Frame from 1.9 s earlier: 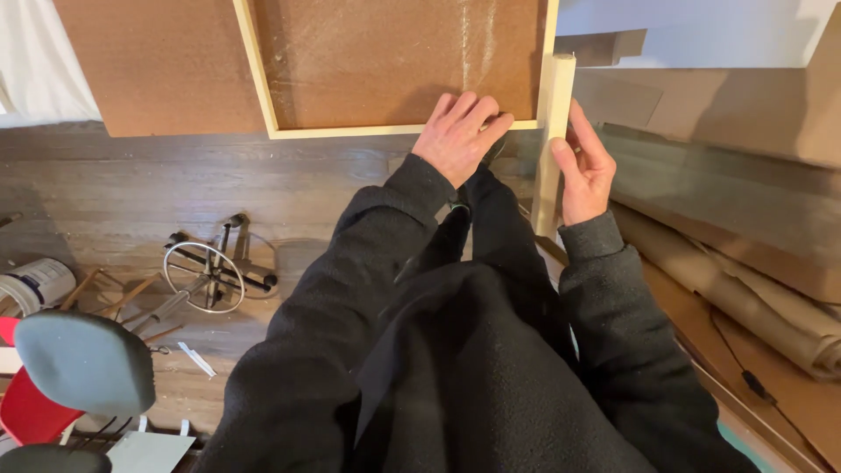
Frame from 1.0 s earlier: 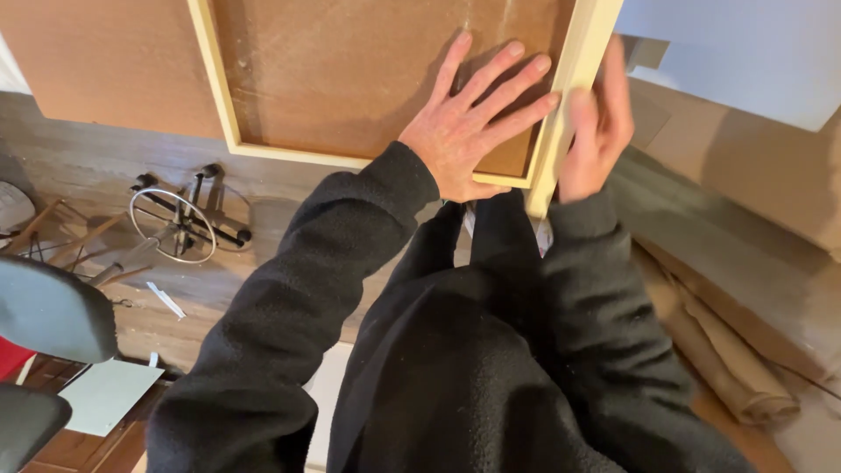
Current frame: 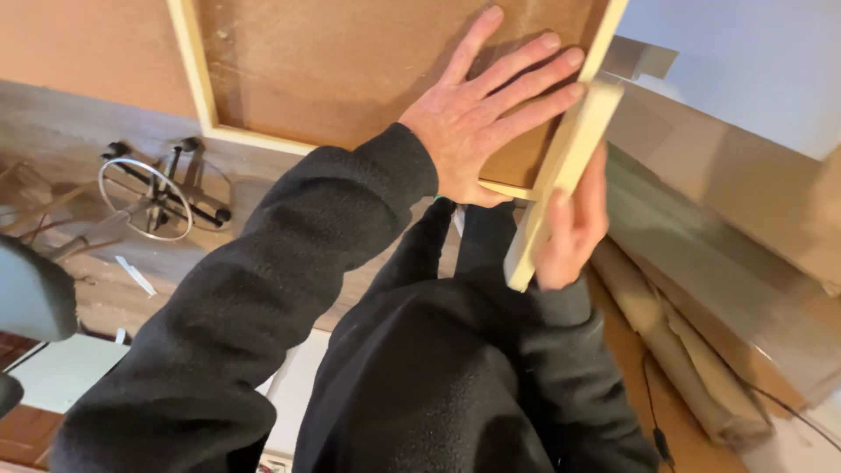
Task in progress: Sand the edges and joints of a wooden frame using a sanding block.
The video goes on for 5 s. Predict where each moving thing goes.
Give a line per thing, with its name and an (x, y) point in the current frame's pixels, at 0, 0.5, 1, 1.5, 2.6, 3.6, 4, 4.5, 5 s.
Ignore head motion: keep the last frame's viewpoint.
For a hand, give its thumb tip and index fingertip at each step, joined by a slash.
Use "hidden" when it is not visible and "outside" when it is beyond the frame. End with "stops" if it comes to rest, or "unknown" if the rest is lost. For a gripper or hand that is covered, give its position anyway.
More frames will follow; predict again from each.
rectangular wooden frame: (392, 68) (393, 63) (405, 52) (404, 43) (402, 42) (380, 41) (381, 45) (389, 50) (406, 72)
long pale sanding block: (562, 184) (558, 186) (565, 166) (578, 144) outside (595, 90) (585, 108) (555, 188) (582, 154)
right hand: (562, 191)/(598, 130) (561, 179)/(594, 113) (567, 165)/(606, 99) (582, 140)/(613, 73) outside (593, 98)/(634, 45) (588, 104)/(629, 45) (560, 165)/(604, 105) (558, 158)/(598, 99)

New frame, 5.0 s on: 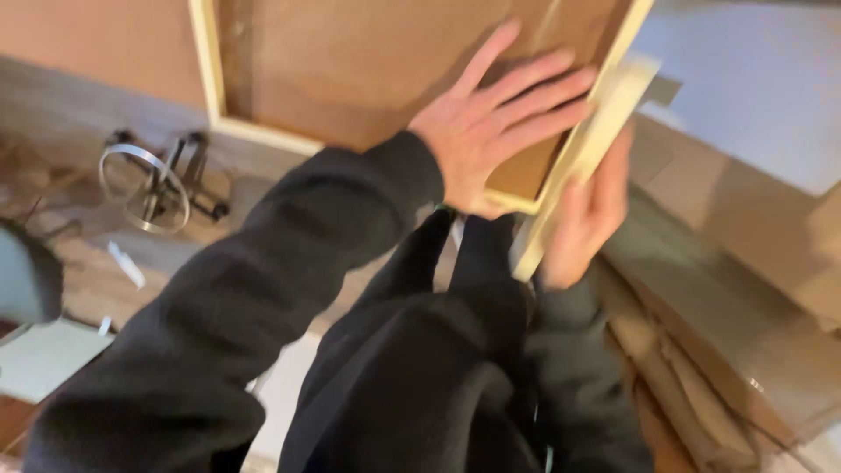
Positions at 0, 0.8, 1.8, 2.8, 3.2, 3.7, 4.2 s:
rectangular wooden frame: (414, 72) (388, 62) (393, 54) (409, 24) (414, 21) (395, 28) (392, 40)
long pale sanding block: (585, 168) (537, 211) (545, 197) (574, 134) (558, 188) (563, 167) (554, 164)
left hand: (511, 220)/(589, 96) (487, 219)/(571, 93) (488, 211)/(575, 91) (497, 209)/(549, 106) (493, 205)/(549, 108) (478, 210)/(535, 120) (472, 219)/(531, 129)
right hand: (561, 170)/(603, 115) (545, 193)/(583, 136) (550, 197)/(585, 137) (571, 132)/(606, 74) (554, 193)/(576, 144) (556, 168)/(580, 119) (551, 184)/(571, 136)

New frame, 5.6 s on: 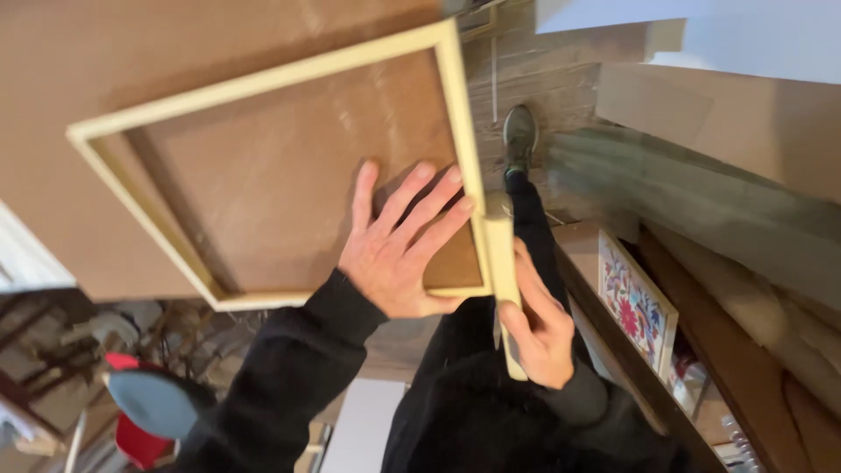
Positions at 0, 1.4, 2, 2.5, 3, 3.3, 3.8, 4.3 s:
rectangular wooden frame: (309, 184) (291, 228) (312, 225) (312, 231) (319, 231) (300, 227) (306, 198) (310, 179)
long pale sanding block: (506, 289) (487, 287) (487, 253) (495, 205) (499, 181) (500, 281) (616, 97) (593, 275)
left hand: (467, 297)/(468, 197) (468, 301)/(466, 189) (474, 301)/(475, 180) (476, 301)/(472, 174) (476, 300)/(478, 180) (475, 298)/(471, 180) (464, 301)/(475, 184) (471, 288)/(491, 263)
right hand: (497, 289)/(504, 235) (483, 293)/(509, 231) (480, 265)/(492, 220) (491, 233)/(525, 168) (488, 164)/(514, 101) (492, 298)/(499, 255) (644, 17)/(631, 2) (589, 264)/(614, 230)

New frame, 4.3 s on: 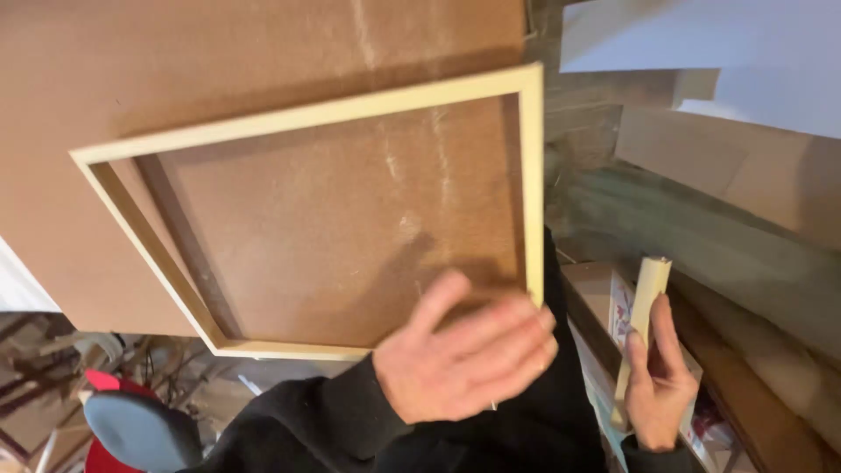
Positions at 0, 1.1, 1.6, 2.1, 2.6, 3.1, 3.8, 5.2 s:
rectangular wooden frame: (339, 226) (361, 221) (361, 221) (350, 252) (454, 221) (397, 184) (395, 191) (401, 228)
long pale sanding block: (639, 339) (688, 377) (693, 383) (707, 388) (754, 405) (606, 411) (610, 413) (570, 247)
left hand: (519, 363)/(551, 339) (515, 335)/(477, 248) (535, 343)/(521, 251) (317, 143)/(315, 111) (279, 152)/(267, 149) (241, 127)/(228, 138) (521, 383)/(513, 281) (526, 355)/(538, 259)
right hand: (634, 327)/(662, 291) (680, 375)/(720, 340) (680, 375)/(723, 341) (703, 385)/(758, 351) (795, 417)/(832, 348) (641, 420)/(614, 342) (631, 426)/(592, 344) (570, 264)/(602, 180)

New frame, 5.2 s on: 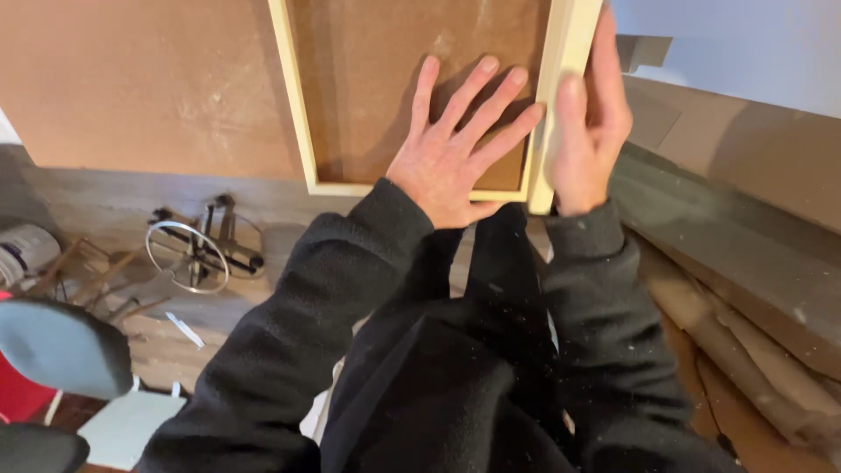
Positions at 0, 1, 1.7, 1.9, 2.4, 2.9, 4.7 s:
rectangular wooden frame: (420, 72) (423, 75) (426, 71) (417, 81) (424, 77) (420, 87) (414, 34)
long pale sanding block: (564, 92) (543, 179) (547, 176) (544, 179) (540, 189) (558, 137) hidden
left hand: (507, 204)/(537, 100) (504, 208)/(531, 103) (504, 202)/(537, 100) (502, 204)/(536, 99) (503, 207)/(533, 103) (507, 208)/(540, 106) (493, 202)/(527, 114)
right hand: (564, 99)/(596, 37) (539, 178)/(568, 125) (545, 182)/(572, 128) (548, 191)/(576, 140) (538, 191)/(564, 135) (550, 147)/(582, 91) unknown

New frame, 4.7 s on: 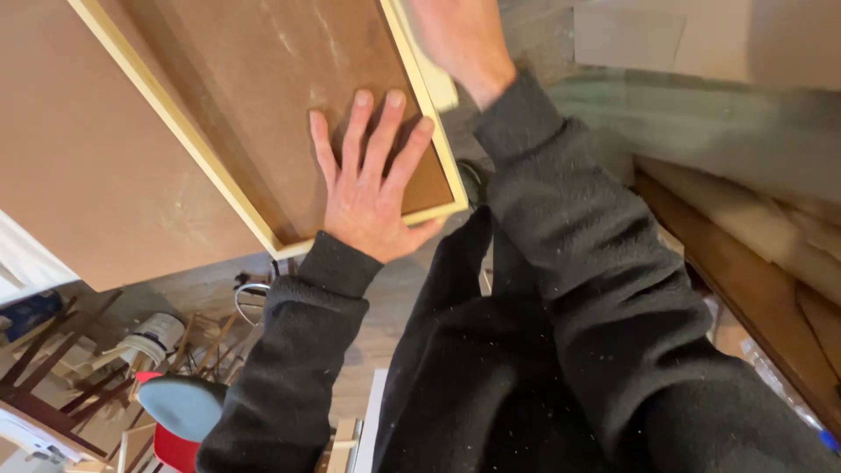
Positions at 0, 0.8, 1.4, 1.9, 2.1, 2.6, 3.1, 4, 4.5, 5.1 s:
rectangular wooden frame: (289, 99) (333, 132) (321, 121) (292, 56) (296, 56) (301, 49) (329, 55) (319, 57) (324, 60) (305, 88)
long pale sanding block: hidden (474, 165) (421, 34) outside outside outside outside outside outside outside
left hand: (442, 218)/(428, 128) (453, 218)/(418, 115) (450, 231)/(422, 117) (449, 229)/(422, 110) (453, 238)/(426, 122) (450, 236)/(432, 115) (449, 240)/(436, 113) (453, 241)/(431, 115) (453, 240)/(436, 121) (450, 240)/(439, 134)

